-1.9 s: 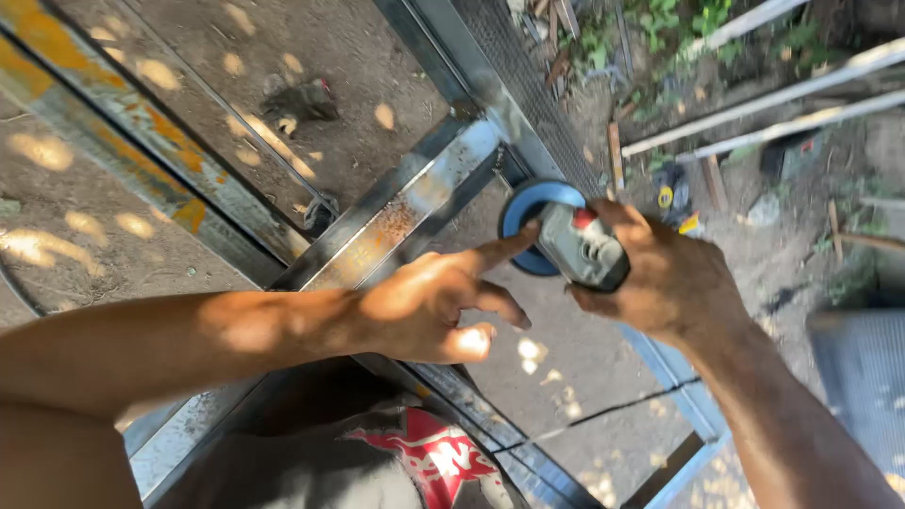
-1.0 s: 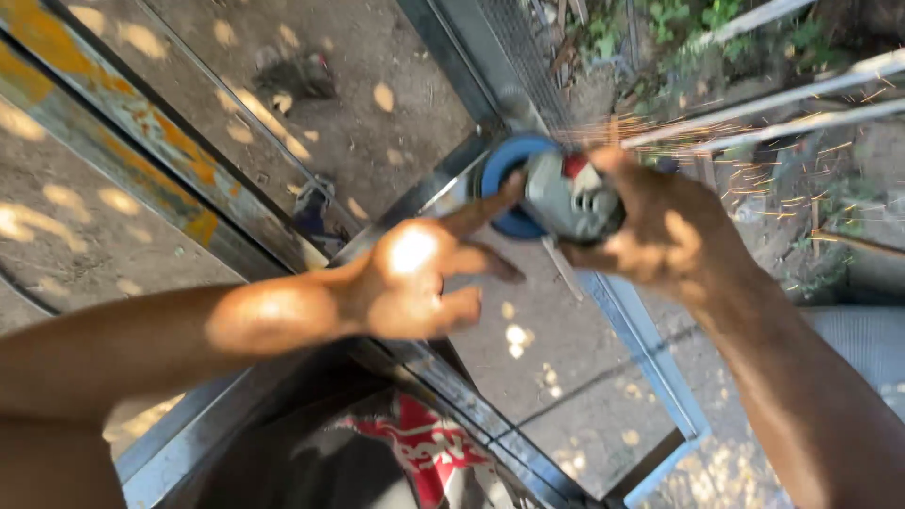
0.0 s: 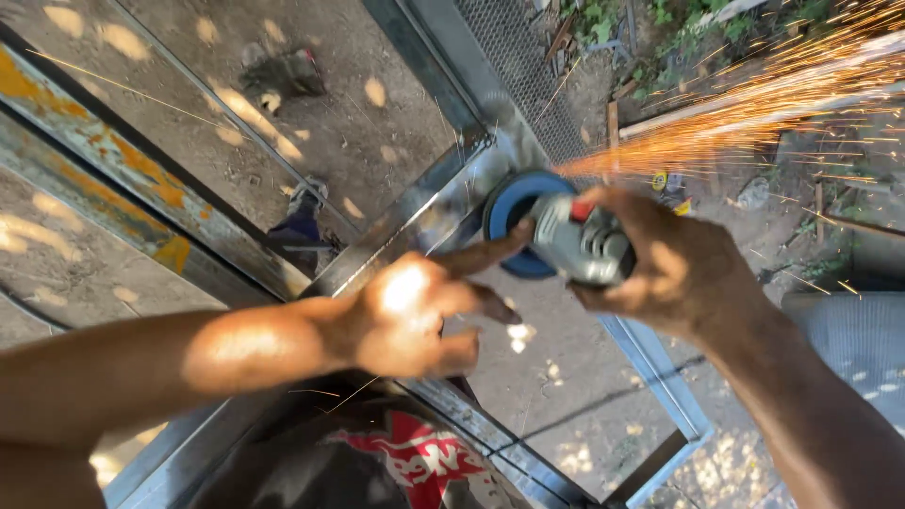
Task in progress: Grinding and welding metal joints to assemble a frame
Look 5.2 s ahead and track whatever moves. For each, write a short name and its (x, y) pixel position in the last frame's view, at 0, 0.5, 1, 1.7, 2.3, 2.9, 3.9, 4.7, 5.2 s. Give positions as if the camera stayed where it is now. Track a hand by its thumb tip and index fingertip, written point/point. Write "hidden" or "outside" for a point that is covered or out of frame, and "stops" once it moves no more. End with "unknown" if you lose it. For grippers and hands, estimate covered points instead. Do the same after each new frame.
angle grinder with blue disc: (568, 236) (569, 240) (566, 242) (572, 223) (574, 222) (570, 240) (575, 240) outside outside
left hand: (477, 343)/(511, 320) (467, 360)/(523, 340) (469, 361)/(516, 344) (478, 338)/(525, 320) (479, 336)/(524, 320) (478, 362)/(521, 340) (480, 343)/(520, 325) outside outside
right hand: (582, 277)/(594, 200) (586, 313)/(590, 197) (577, 307)/(585, 200) (602, 294)/(590, 185) (602, 293)/(595, 182) (580, 307)/(590, 184) (602, 308)/(593, 208) outside/(749, 501) outside/(716, 502)

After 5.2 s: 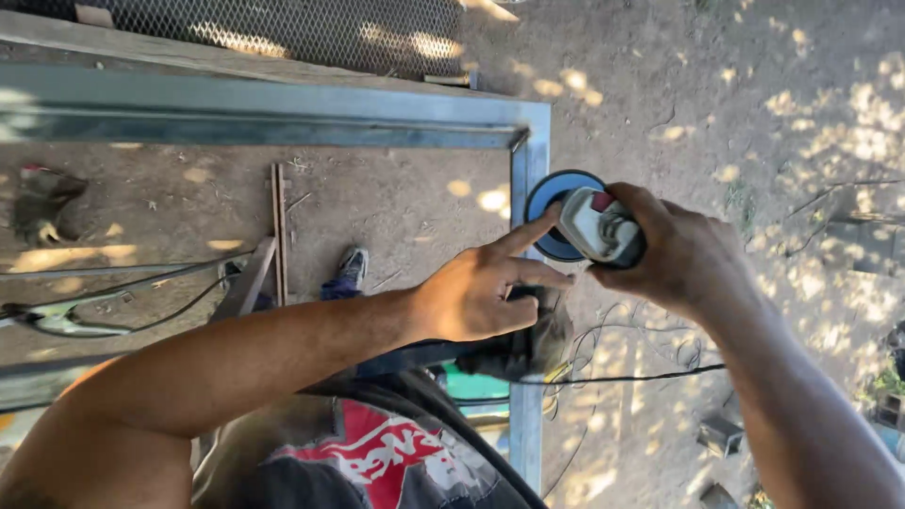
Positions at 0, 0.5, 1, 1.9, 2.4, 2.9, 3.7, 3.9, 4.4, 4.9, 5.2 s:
angle grinder with blue disc: (591, 223) (573, 167) (578, 171) (583, 162) (585, 162) (573, 169) (581, 169) (580, 181) (579, 172) (578, 166) (581, 176)
left hand: (525, 306)/(567, 287) (529, 247)/(558, 232) (530, 243)/(559, 231) (529, 233)/(558, 221) (529, 236)/(560, 223) (516, 249)/(544, 240) (521, 248)/(556, 234) (519, 261)/(552, 246) (527, 242)/(551, 231) (523, 242)/(552, 229) (522, 247)/(554, 235)
right hand: (597, 274)/(610, 190) (580, 225)/(586, 143) (592, 225)/(592, 151) (604, 215)/(597, 142) (603, 217)/(601, 142) (589, 226)/(588, 149) (606, 222)/(596, 149) (604, 237)/(595, 161) (606, 228)/(592, 150) (604, 220)/(593, 147) (604, 231)/(597, 163)

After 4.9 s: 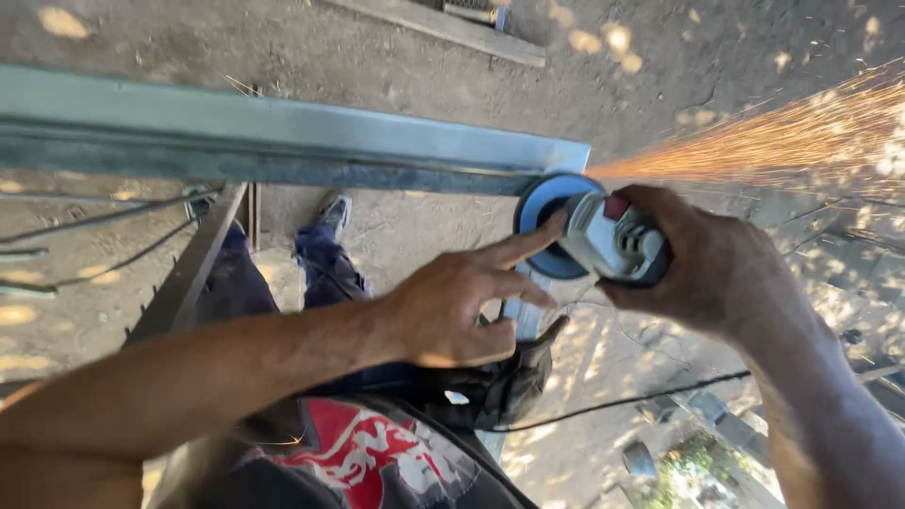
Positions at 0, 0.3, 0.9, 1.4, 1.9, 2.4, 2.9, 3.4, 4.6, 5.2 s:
angle grinder with blue disc: (601, 233) (601, 248) (595, 235) (605, 243) (604, 232) (576, 295) (341, 409) outside (45, 451) outside
left hand: (513, 330)/(551, 310) (511, 341)/(552, 328) (503, 330)/(548, 315) (509, 328)/(551, 306) (505, 322)/(559, 302) (486, 367)/(526, 354) outside outside (17, 466)/(10, 464) outside
right hand: (615, 299)/(623, 201) (612, 310)/(623, 220) (608, 301)/(622, 198) (622, 311)/(630, 206) (614, 300)/(627, 202) (589, 345)/(594, 257) (388, 419)/(393, 316) outside/(206, 452) (61, 480)/(94, 431) outside

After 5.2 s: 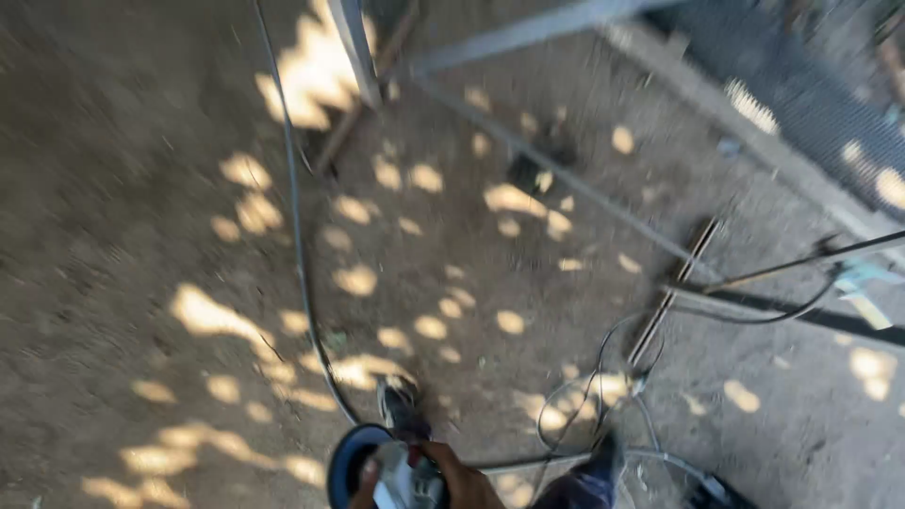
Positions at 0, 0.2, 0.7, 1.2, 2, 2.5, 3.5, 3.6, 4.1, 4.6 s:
angle grinder with blue disc: (397, 475) (349, 498) outside hidden outside outside outside outside outside outside
left hand: (368, 485)/(375, 436) outside outside unknown
right hand: (417, 477)/(411, 444) outside/(377, 449) outside unknown

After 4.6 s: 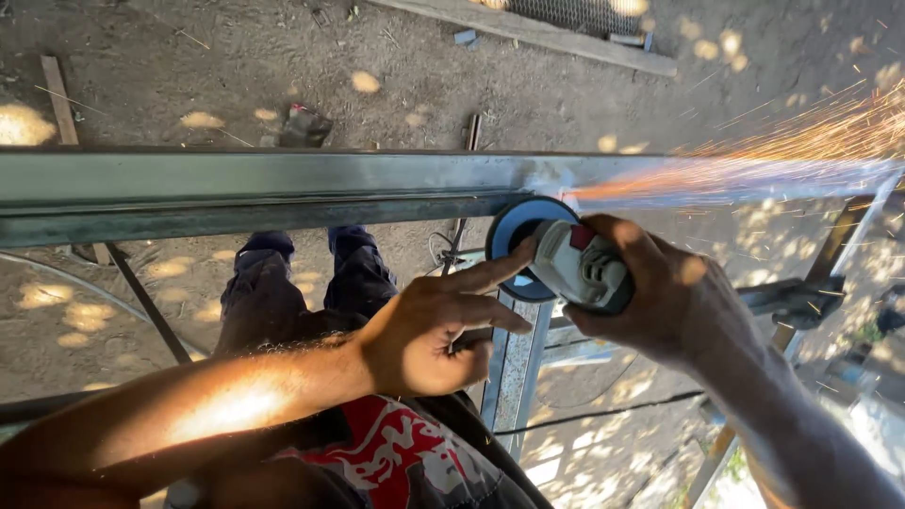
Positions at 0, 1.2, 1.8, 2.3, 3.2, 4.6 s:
angle grinder with blue disc: (568, 259) (591, 246) (600, 232) (595, 238) (570, 271) (586, 249)
left hand: (477, 340)/(523, 333) (496, 333)/(547, 314) (522, 359)/(565, 337) (506, 362)/(559, 344) (466, 354)/(520, 350) (489, 351)/(542, 324)
right hand: (581, 320)/(594, 226) (596, 306)/(610, 217) (620, 292)/(615, 185) (628, 298)/(619, 193) (581, 329)/(595, 237) (595, 313)/(606, 224)

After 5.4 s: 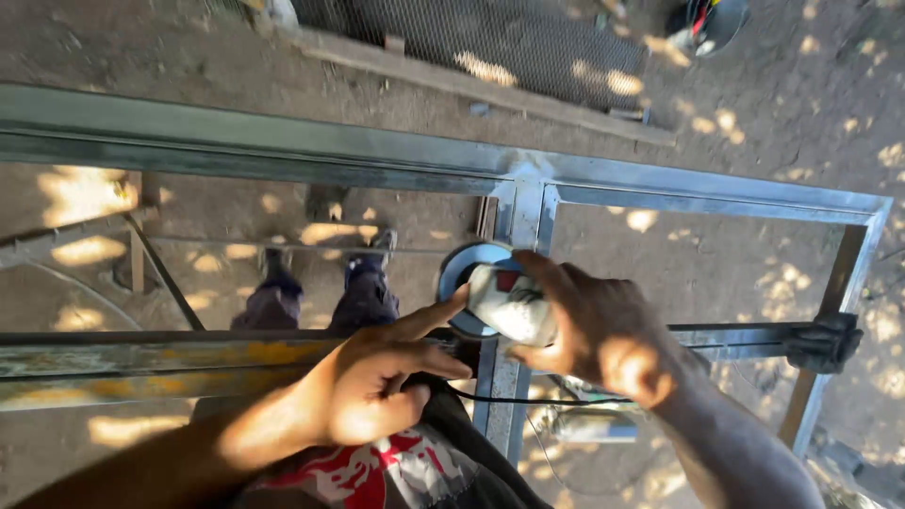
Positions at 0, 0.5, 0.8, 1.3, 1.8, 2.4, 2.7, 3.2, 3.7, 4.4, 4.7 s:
angle grinder with blue disc: (501, 298) (148, 409) outside outside outside outside outside outside outside outside outside
left hand: (418, 391)/(464, 377) outside outside outside outside outside outside outside outside outside outside
right hand: (508, 354)/(518, 256) (217, 455)/(211, 334) outside outside outside outside outside outside outside outside outside

